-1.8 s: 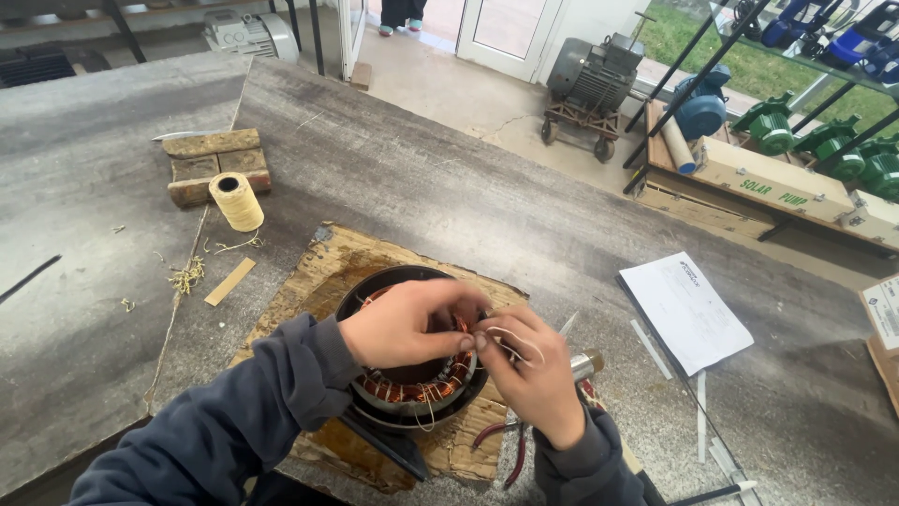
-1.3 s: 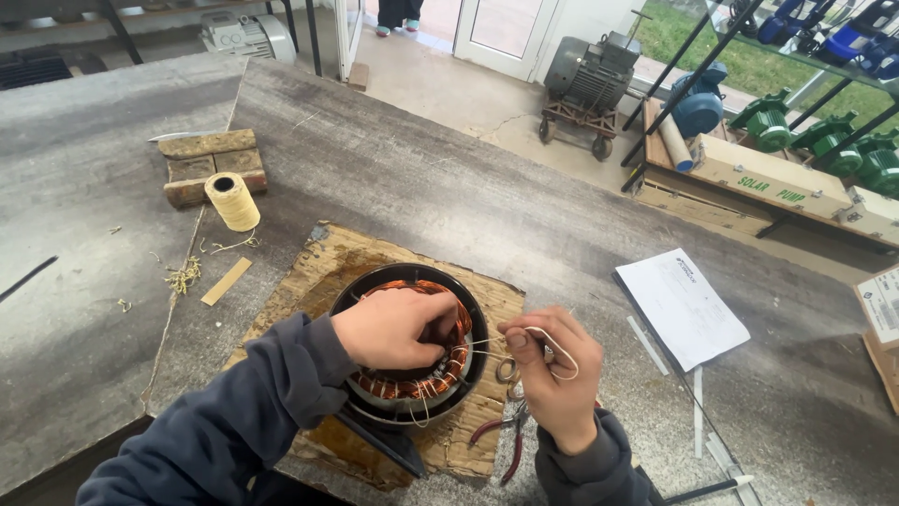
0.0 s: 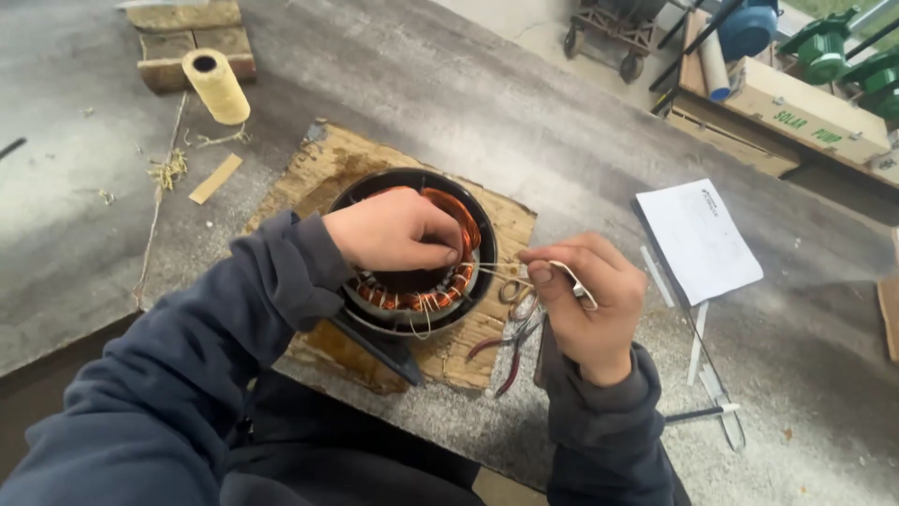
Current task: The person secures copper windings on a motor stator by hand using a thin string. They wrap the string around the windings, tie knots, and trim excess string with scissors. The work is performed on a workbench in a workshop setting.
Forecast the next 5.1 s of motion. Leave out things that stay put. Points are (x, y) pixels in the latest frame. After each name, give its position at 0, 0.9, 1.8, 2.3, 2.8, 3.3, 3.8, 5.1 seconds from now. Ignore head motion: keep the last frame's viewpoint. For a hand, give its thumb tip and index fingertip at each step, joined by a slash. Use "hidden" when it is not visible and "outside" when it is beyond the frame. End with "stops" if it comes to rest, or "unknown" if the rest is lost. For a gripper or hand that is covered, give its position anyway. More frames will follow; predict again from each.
thin white lacing string with wire needle: (531, 266) (533, 266) (525, 257) (515, 246) (515, 239) (359, 139) (366, 384) (389, 439)
left hand: (445, 259)/(451, 256) (428, 234)/(429, 227) (432, 263)/(430, 248) (433, 249)/(427, 236) (440, 235)/(464, 233) outside/(177, 20) (241, 479)/(296, 474) (380, 347)/(407, 343)
right hand: (531, 257)/(530, 250) (548, 258)/(550, 248) (549, 251)/(551, 243) (582, 225)/(560, 218) (576, 226)/(560, 217) (484, 243)/(474, 217) (388, 373)/(389, 317) (432, 413)/(460, 393)

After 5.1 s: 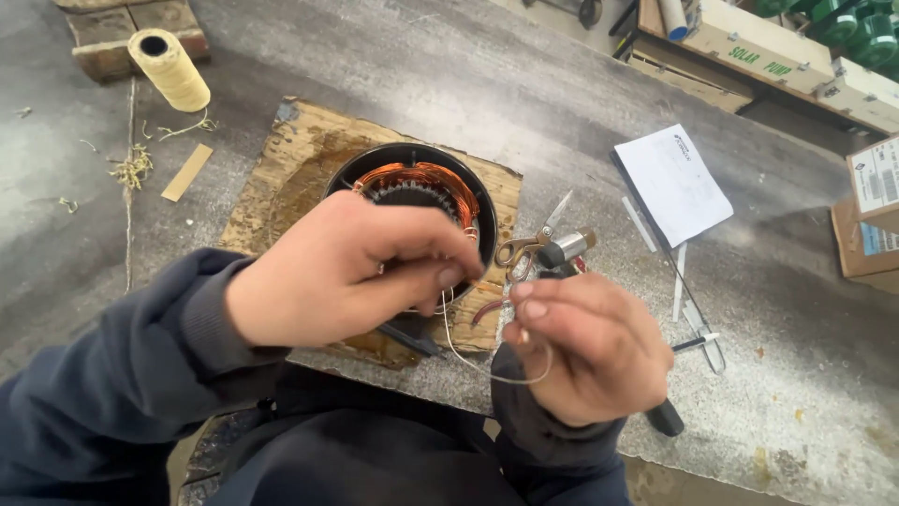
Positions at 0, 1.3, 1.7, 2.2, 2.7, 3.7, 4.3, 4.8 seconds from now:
motor stator with copper windings in dark housing: (412, 222) (410, 236) (408, 218) (404, 255) (402, 252) (402, 240) (405, 243) (412, 256)
thin white lacing string with wire needle: (471, 358) (522, 240) (521, 208) (507, 238) (482, 262) (471, 294) (502, 284) (501, 298)
left hand: (447, 280)/(471, 273) (350, 118)/(419, 155) (332, 107)/(396, 132) (312, 191)/(369, 161) (310, 185)/(367, 165) (310, 183)/(359, 157) (308, 185)/(360, 160) (333, 167)/(352, 135)
right hand: (509, 330)/(533, 310) (580, 176)/(598, 170) (569, 154)/(592, 157) (482, 182)/(496, 168) (477, 187)/(493, 183) (504, 201)/(502, 203) (498, 175)/(511, 171) (477, 185)/(483, 176)

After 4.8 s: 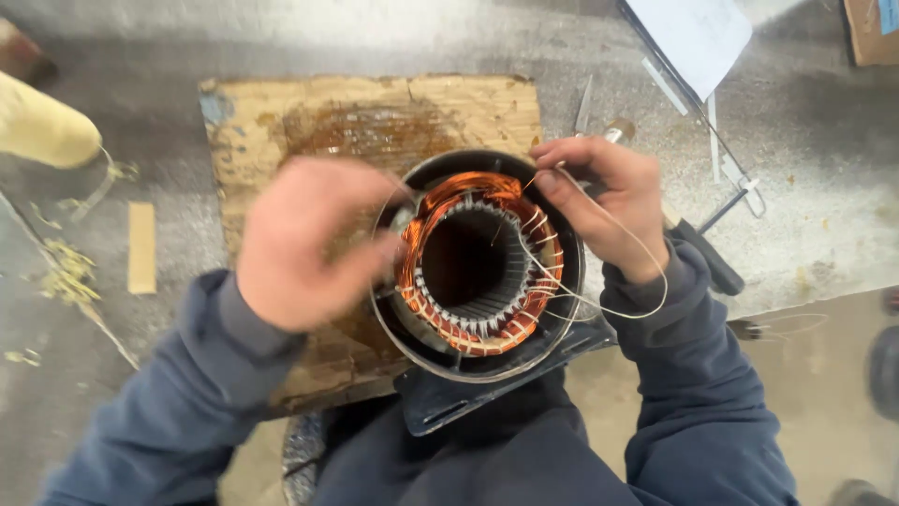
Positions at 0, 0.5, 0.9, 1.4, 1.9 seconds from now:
motor stator with copper windings in dark housing: (478, 267) (487, 263) (491, 242) (472, 248) (456, 223)
thin white lacing string with wire needle: (632, 312) (613, 283) (607, 230) (551, 255) (510, 280)
left hand: (391, 244)/(395, 188) (493, 251)/(473, 245) (457, 277)/(452, 279) (490, 273)/(488, 257) (476, 270)/(458, 251)
right hand: (547, 174)/(550, 159) (528, 168)/(530, 145) (558, 171)/(549, 148) (520, 219)/(524, 184) (497, 233)/(498, 209)

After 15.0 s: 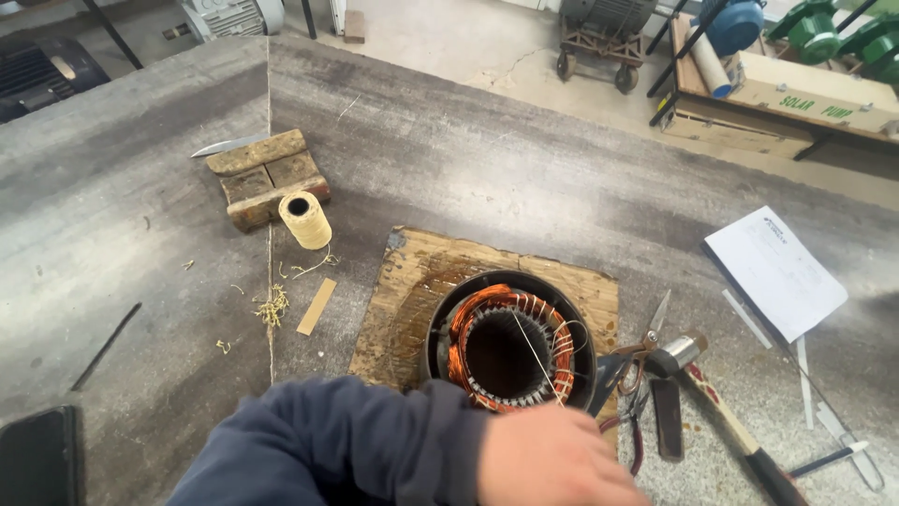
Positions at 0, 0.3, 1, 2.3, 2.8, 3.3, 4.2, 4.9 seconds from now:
thin white lacing string with wire needle: (537, 358) (606, 409) (572, 361) (557, 323) (555, 317) (555, 309) (567, 326) (554, 310)
left hand: outside (530, 391)/(549, 377) (506, 386)/(536, 367) (501, 382)/(521, 363) (503, 377)/(527, 354) (504, 372)/(527, 351) (507, 368)/(526, 350) (502, 366)/(524, 345)

